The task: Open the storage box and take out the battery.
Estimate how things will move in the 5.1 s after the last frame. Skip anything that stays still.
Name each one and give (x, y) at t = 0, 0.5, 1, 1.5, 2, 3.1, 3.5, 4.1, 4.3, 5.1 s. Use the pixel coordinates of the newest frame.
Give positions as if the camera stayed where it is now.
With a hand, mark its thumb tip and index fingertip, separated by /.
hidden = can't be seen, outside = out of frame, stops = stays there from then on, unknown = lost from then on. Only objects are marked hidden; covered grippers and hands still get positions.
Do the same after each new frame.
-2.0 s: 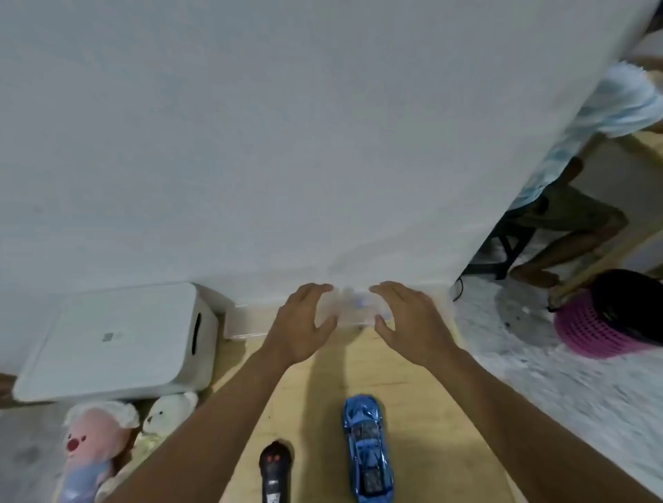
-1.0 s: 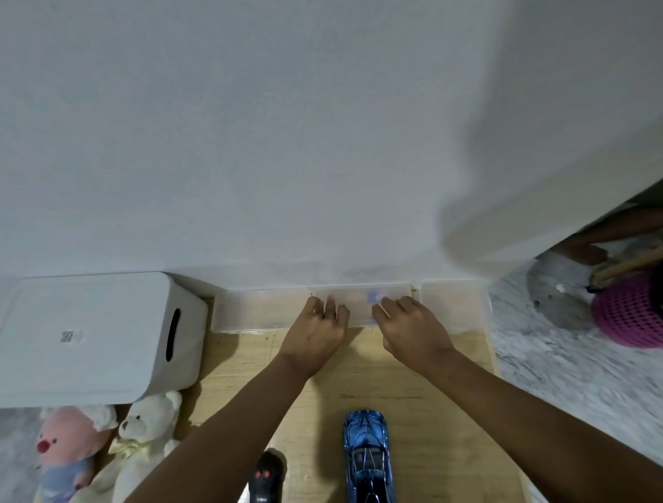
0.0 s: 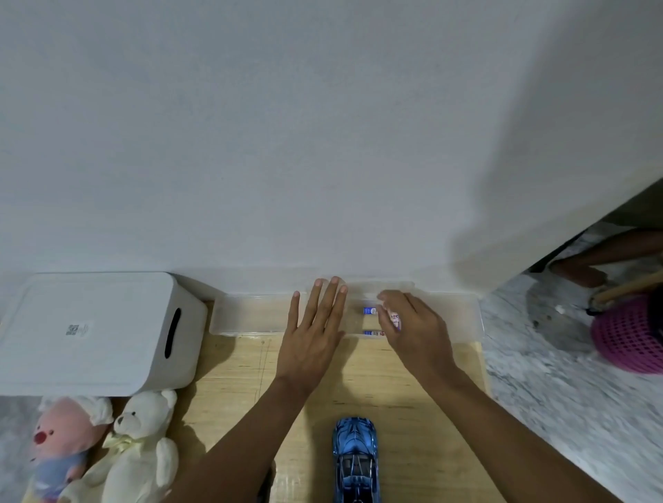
bunch of blue and white batteries: (377, 320) (368, 331) (368, 330) (369, 318) (397, 328) (364, 344) (363, 354) (366, 350) (366, 351) (368, 361)
right hand: (384, 308)/(382, 299) (384, 318)/(374, 313) (376, 322)/(370, 316) (366, 317)/(370, 311) (397, 318)/(390, 325) (362, 344)/(353, 337) (372, 362)/(367, 353) (374, 364)/(370, 357) (375, 367)/(368, 353) (368, 374)/(373, 364)

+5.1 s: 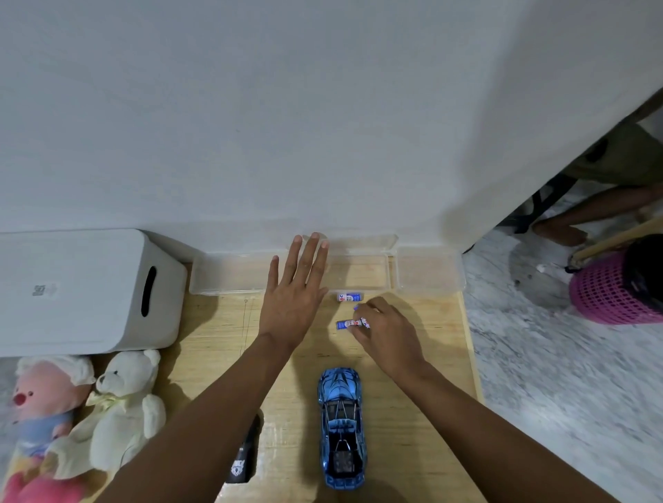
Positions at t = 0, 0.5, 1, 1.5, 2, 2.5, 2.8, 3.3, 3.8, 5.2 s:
left hand: (326, 284)/(316, 243) (325, 285)/(316, 243) (325, 298)/(318, 256) (322, 325)/(317, 291) (230, 303)/(226, 262) (206, 287)/(219, 253) (214, 294)/(220, 257) (216, 292)/(213, 250) (227, 288)/(217, 244) (229, 287)/(214, 242)
right hand: (352, 327)/(357, 318) (363, 320)/(366, 312) (379, 267)/(375, 245) (376, 293)/(368, 282) (300, 301)/(287, 278) (287, 298)/(270, 279) (286, 311)/(272, 289) (260, 282)/(260, 265) (258, 254)/(262, 244) (265, 250)/(250, 242)

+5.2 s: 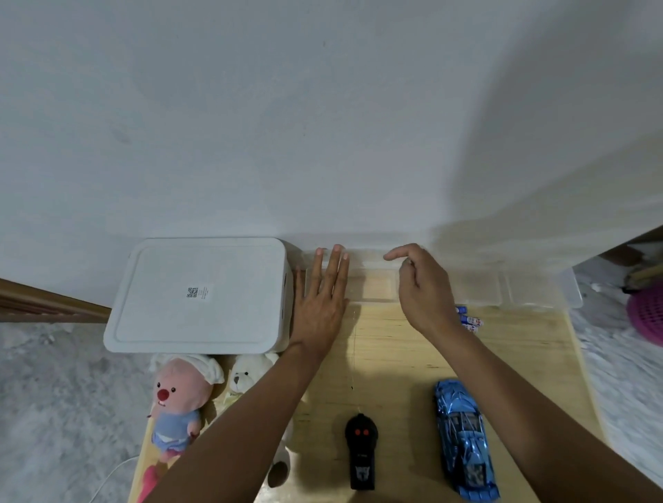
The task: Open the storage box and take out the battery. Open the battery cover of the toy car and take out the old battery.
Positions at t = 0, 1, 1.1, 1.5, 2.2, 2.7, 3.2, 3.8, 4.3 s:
blue toy car: (464, 439) (464, 439) (464, 439) (464, 439) (463, 435) (481, 421) (497, 407) (506, 407) (508, 426)
small black screwdriver: hidden hidden hidden hidden (498, 458) (563, 443) hidden hidden (571, 411)
left hand: (343, 296)/(339, 253) (339, 328)/(339, 290) (337, 329)/(337, 290) (348, 334)/(346, 294) (469, 458)/(453, 396) (489, 415)/(478, 371) (490, 417)/(473, 356) (507, 428)/(505, 379) (544, 469)/(504, 398)
right hand: (405, 262)/(388, 254) (382, 305)/(377, 290) (382, 305)/(377, 292) (385, 310)/(383, 292) (488, 449)/(478, 405) (514, 426)/(516, 388) (512, 416)/(511, 378) (533, 414)/(540, 388) (546, 383)/(535, 375)

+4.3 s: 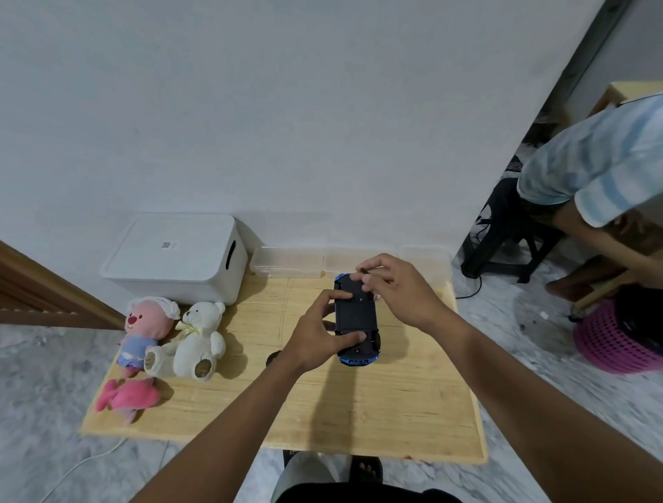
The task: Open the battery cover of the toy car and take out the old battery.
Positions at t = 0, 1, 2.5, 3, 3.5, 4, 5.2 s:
blue toy car: (356, 319) (348, 315) (344, 322) (345, 322) (346, 323) (344, 326) (334, 331)
black square battery cover: (356, 316) (356, 316) (356, 316) (356, 316) (356, 316) (356, 316) (331, 323)
left hand: (366, 335)/(351, 297) (356, 331)/(341, 296) (352, 340)/(336, 307) (352, 341)/(338, 307) (354, 342)/(339, 308) (352, 346)/(338, 310) (337, 353)/(329, 316)
right hand: (366, 276)/(360, 272) (363, 276)/(370, 273) (348, 285)/(348, 281) (349, 283)/(352, 278) (352, 283)/(350, 277) (359, 280)/(355, 269) (339, 340)/(342, 314)

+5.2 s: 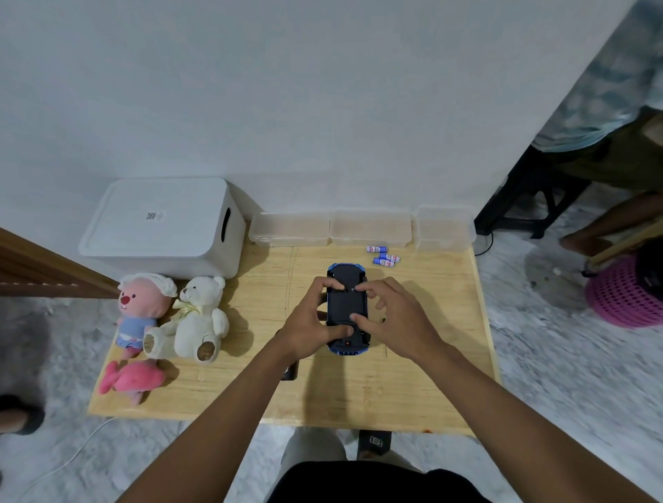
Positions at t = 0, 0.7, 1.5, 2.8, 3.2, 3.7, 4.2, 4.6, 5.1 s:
blue toy car: (347, 309) (349, 315) (361, 319) (353, 310) (355, 309) (352, 310) (355, 314) (359, 316) (356, 309)
black square battery cover: (347, 307) (387, 299) hidden hidden (429, 335) stops
blue and white AA battery: hidden (356, 319) (356, 319) (356, 319) (362, 317) (361, 316) (397, 310) (394, 313) (390, 316)
left hand: (351, 331)/(341, 291) (355, 342)/(345, 284) (368, 350)/(354, 288) (361, 340)/(339, 283) (369, 343)/(348, 284) (367, 343)/(348, 282) (360, 345)/(341, 286) (368, 347)/(348, 286) (376, 350)/(349, 283)
right hand: (353, 318)/(355, 289) (391, 319)/(395, 286) (369, 320)/(386, 315) (400, 289)/(391, 285) (352, 310)/(371, 306) (349, 314)/(364, 304) (378, 291)/(376, 296) (389, 300)/(384, 321) (354, 318)/(377, 314)

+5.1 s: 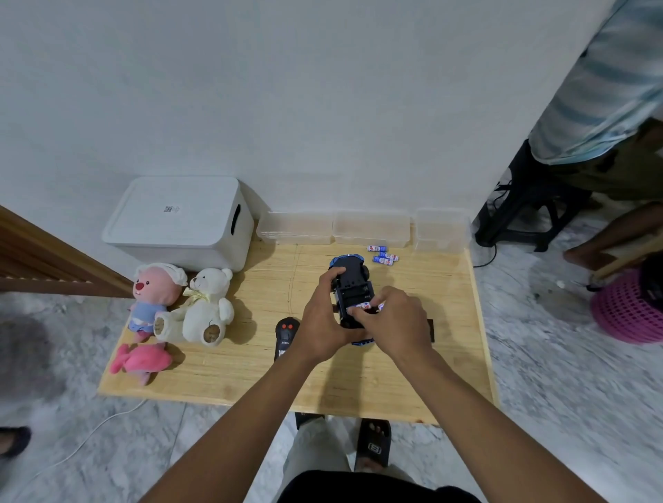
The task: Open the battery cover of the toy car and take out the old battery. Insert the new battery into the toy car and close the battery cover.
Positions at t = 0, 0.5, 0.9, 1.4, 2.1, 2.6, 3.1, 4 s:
blue toy car: (353, 298) (348, 295) (347, 293) (348, 304) (345, 316) stops
blue and white AA battery: (364, 306) (354, 303) (351, 301) (401, 294) (377, 319) (458, 262) (478, 238) (476, 240)
left hand: (371, 335)/(348, 272) (366, 329)/(341, 269) (368, 324)/(339, 265) (355, 335)/(340, 274) (342, 347)/(342, 289) (389, 262)/(390, 218) (436, 252)/(436, 219) (430, 243)/(433, 215)
right hand: (351, 305)/(373, 303) (356, 298)/(367, 298) (350, 290)/(355, 293) (383, 285)/(377, 287) (356, 323)/(356, 293) (433, 265)/(441, 247) (460, 247)/(469, 209) (449, 244)/(457, 220)

